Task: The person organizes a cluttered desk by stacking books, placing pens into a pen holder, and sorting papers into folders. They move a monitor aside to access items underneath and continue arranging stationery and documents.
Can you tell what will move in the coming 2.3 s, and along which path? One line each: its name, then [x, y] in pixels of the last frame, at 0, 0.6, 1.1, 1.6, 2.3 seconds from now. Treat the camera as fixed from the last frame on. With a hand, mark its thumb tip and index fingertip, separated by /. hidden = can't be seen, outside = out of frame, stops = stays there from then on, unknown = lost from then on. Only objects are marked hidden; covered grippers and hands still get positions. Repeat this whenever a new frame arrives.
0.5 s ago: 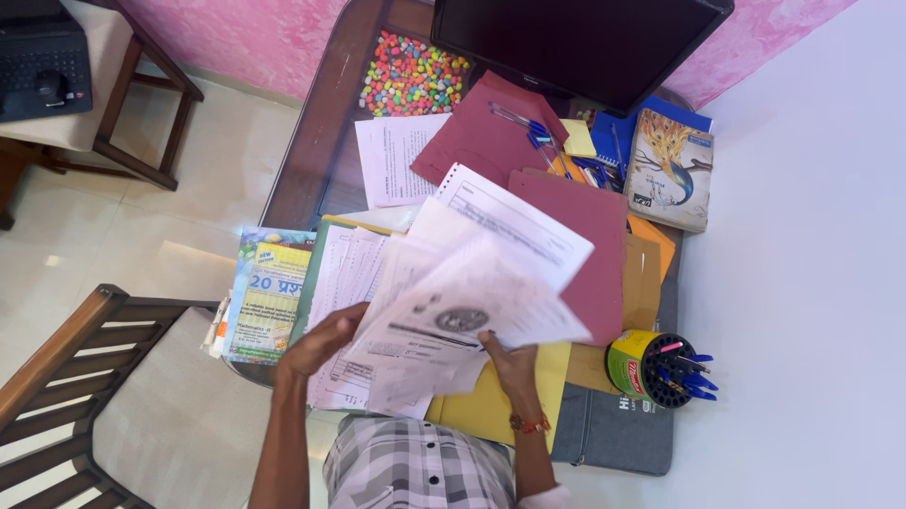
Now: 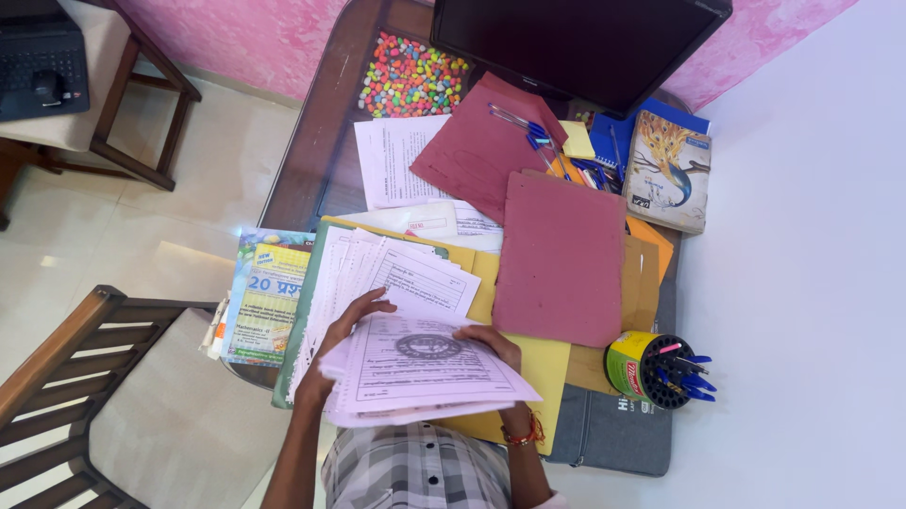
stack of printed papers with round emblem: [429, 365] [420, 337] [393, 329] [385, 318] [375, 291]
white printed text sheets: [398, 161] [398, 161] [398, 161] [398, 161] [390, 132]
left hand: [387, 338]/[386, 290] [394, 340]/[397, 313] [352, 349]/[338, 323] [335, 269]/[312, 253] [390, 170]/[384, 161]
right hand: [461, 360]/[466, 328] [452, 341]/[453, 327] [422, 370]/[435, 371] [413, 327]/[418, 310] [401, 263]/[403, 246]

